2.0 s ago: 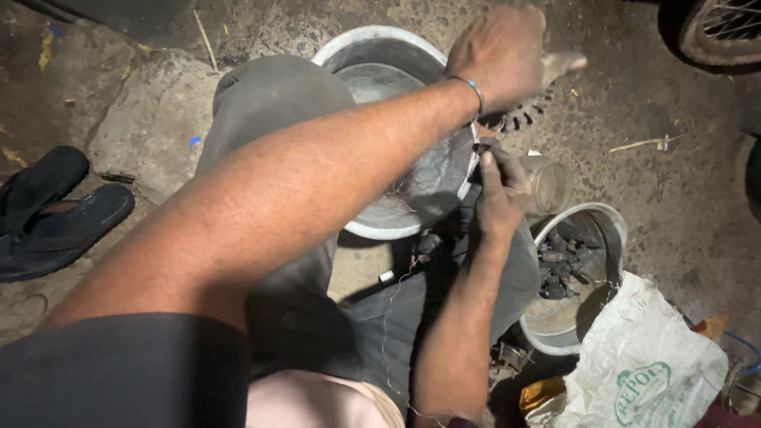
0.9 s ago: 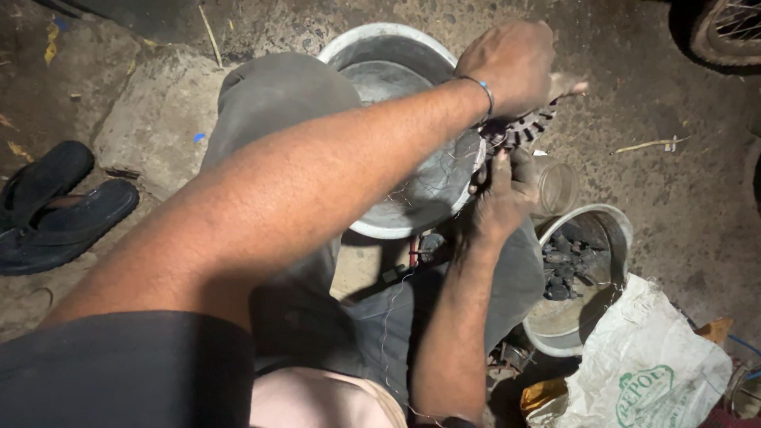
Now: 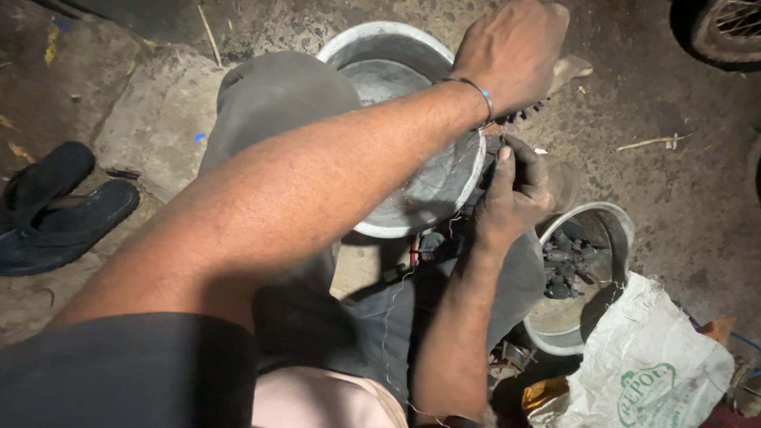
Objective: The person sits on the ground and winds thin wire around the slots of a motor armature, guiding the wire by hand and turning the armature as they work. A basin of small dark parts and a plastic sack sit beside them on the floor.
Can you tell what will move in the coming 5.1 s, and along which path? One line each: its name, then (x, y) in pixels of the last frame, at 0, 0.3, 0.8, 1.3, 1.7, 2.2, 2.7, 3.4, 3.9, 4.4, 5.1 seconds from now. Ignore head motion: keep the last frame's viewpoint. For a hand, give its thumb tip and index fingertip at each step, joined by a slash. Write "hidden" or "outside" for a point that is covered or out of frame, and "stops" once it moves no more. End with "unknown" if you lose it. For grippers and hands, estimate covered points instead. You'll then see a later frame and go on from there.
slotted metal motor armature: (518, 113) (511, 116) (502, 125) (507, 125) (516, 128) (524, 107) (530, 111) (529, 105) (531, 115) (527, 108) (533, 110)
left hand: (583, 64)/(541, 39) (568, 78)/(534, 46) (562, 86)/(516, 76) (559, 87)/(522, 70) (573, 91)/(519, 88) (575, 55)/(522, 62) (586, 56)/(527, 66) (583, 42)/(533, 39) (590, 54)/(527, 69) (591, 42)/(536, 46) (590, 42)/(537, 52)
right hand: (505, 153)/(508, 144) (495, 154)/(491, 145) (481, 152)/(486, 147) (488, 152)/(493, 142) (480, 153)/(486, 137) (478, 148)/(475, 138) (502, 158)/(501, 144) (511, 163)/(507, 154) (496, 156)/(507, 139) (512, 162)/(506, 150) (513, 156)/(509, 148)

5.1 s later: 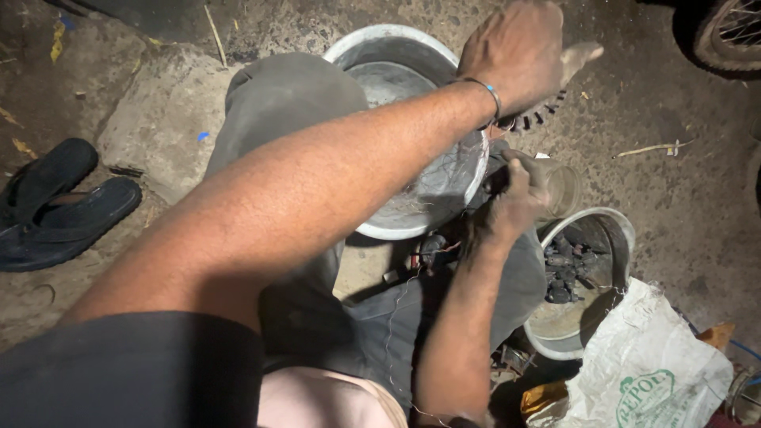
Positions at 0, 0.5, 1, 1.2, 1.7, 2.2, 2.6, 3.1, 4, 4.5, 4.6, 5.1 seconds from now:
slotted metal motor armature: (534, 114) (530, 125) (518, 126) (523, 127) (530, 110) (528, 109) (523, 111) (525, 102) (512, 116) (519, 108) (521, 98) (522, 105)
left hand: (592, 48)/(539, 57) (584, 69)/(532, 80) (573, 74)/(525, 77) (574, 76)/(524, 80) (584, 47)/(530, 57) (578, 46)/(523, 60) (570, 57)/(517, 75) (577, 37)/(532, 45) (565, 59)/(519, 66) (566, 53)/(522, 56) (568, 43)/(525, 46) (572, 41)/(527, 44)
right hand: (513, 159)/(509, 151) (503, 154)/(504, 149) (509, 158)/(508, 153) (512, 156)/(510, 155) (507, 159)/(503, 155) (500, 154)/(507, 143) (499, 149)/(503, 139) (497, 159)/(495, 151) (486, 146)/(487, 137) (482, 157)/(476, 147) (493, 158)/(488, 149) (489, 156)/(492, 142)

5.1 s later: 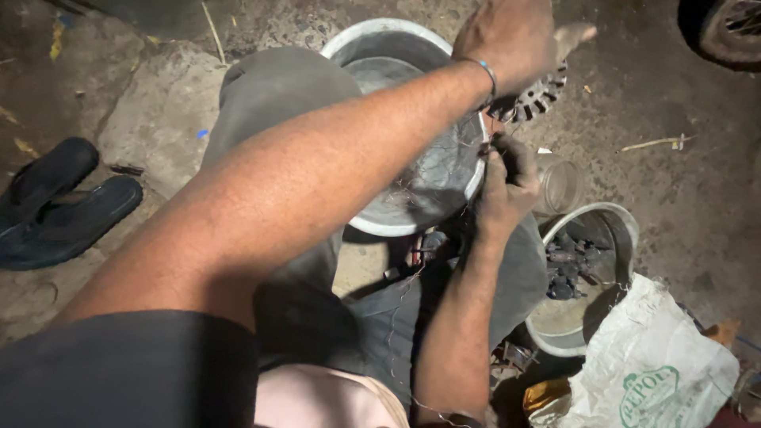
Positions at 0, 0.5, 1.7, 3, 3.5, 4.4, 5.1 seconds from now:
slotted metal motor armature: (533, 100) (520, 116) (529, 103) (527, 104) (525, 108) (517, 117) (524, 123)
left hand: (586, 32)/(538, 36) (569, 61)/(525, 63) (587, 41)/(540, 32) (582, 40)/(532, 48) (577, 55)/(528, 64) (572, 68)/(540, 53) (582, 76)/(535, 68)
right hand: (497, 153)/(500, 139) (512, 153)/(508, 147) (500, 145)/(500, 133) (513, 166)/(511, 154) (493, 146)/(494, 141) (505, 166)/(499, 165) (499, 154)/(502, 153)

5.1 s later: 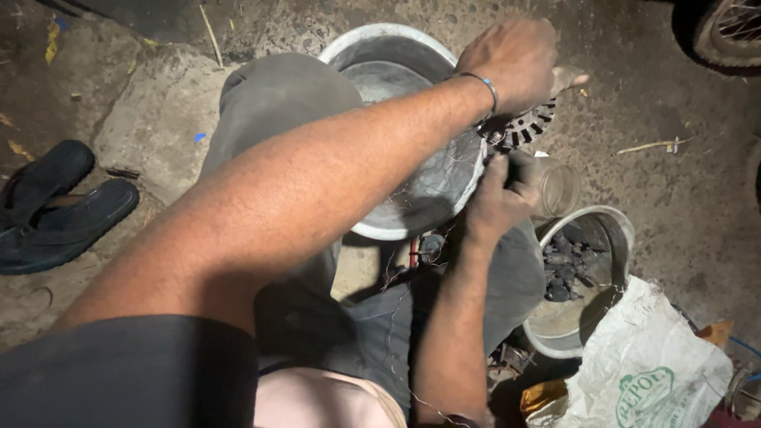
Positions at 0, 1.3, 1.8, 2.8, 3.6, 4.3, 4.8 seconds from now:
slotted metal motor armature: (523, 124) (520, 119) (518, 124) (524, 106) (522, 120) (516, 117) (509, 128)
left hand: (582, 76)/(534, 69) (571, 65)/(525, 68) (574, 75)/(529, 69) (582, 52)/(538, 35) (577, 72)/(527, 66) (572, 64)/(526, 64) (553, 80)/(525, 71)

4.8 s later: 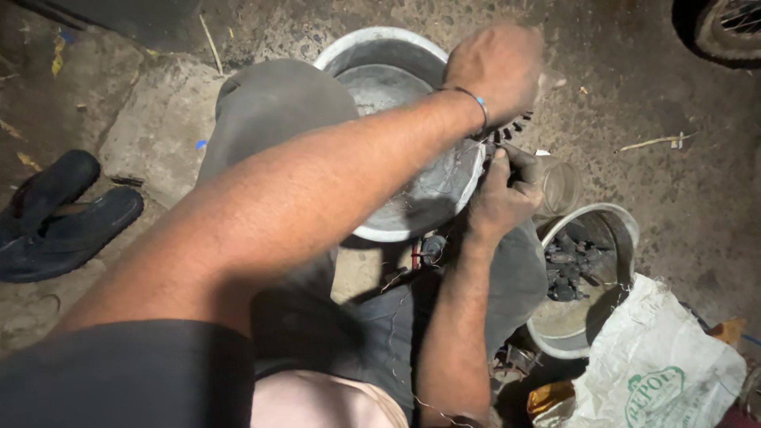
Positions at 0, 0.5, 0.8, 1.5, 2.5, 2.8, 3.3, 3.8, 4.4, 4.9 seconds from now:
slotted metal motor armature: (508, 127) (518, 123) (512, 132) (522, 106) (513, 125) (521, 114) (520, 106) (513, 123) (518, 111) (514, 113)
left hand: (551, 77)/(523, 69) (573, 68)/(529, 64) (549, 70)/(537, 61) (585, 40)/(540, 24) (565, 77)/(528, 65) (574, 63)/(532, 59) (568, 53)/(530, 47) (565, 73)/(522, 76) (574, 54)/(532, 51) (564, 62)/(521, 61)
right hand: (500, 153)/(501, 150) (507, 155)/(508, 154) (504, 153)/(501, 153) (511, 156)/(510, 156) (498, 151)/(498, 150) (485, 150)/(487, 157) (505, 158)/(504, 161) (491, 150)/(492, 151) (494, 157)/(493, 149) (483, 150)/(481, 151)

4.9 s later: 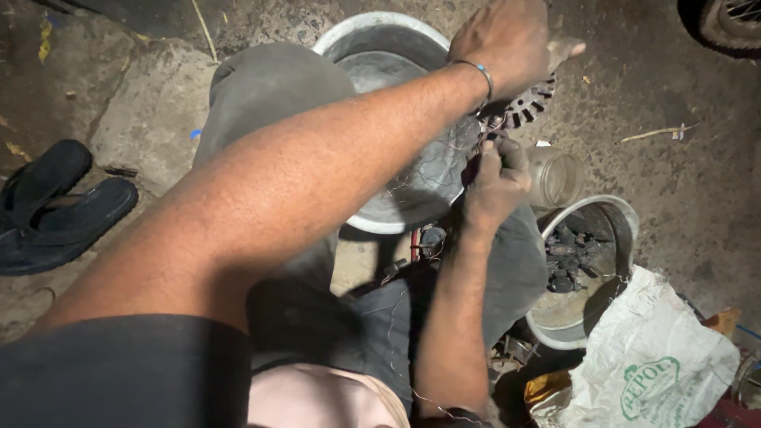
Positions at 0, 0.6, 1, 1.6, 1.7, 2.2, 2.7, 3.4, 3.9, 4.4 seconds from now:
slotted metal motor armature: (523, 102) (518, 98) (521, 99) (507, 113) (511, 118) (521, 109) (529, 105) (529, 103) (523, 112) (528, 97)
left hand: (578, 48)/(531, 47) (573, 41)/(534, 28) (573, 42)/(534, 33) (555, 56)/(522, 45) (542, 62)/(520, 58) (578, 51)/(520, 68) (585, 35)/(531, 54) (588, 45)/(533, 48) (582, 54)/(529, 60) (580, 33)/(523, 52)
right hand: (490, 143)/(488, 143) (494, 144)/(491, 137) (499, 140)/(500, 142) (498, 141)/(500, 141) (500, 140)/(500, 139) (492, 142)/(495, 142) (502, 149)/(501, 145) (529, 159)/(526, 161) (506, 151)/(508, 145) (493, 156)/(493, 157)

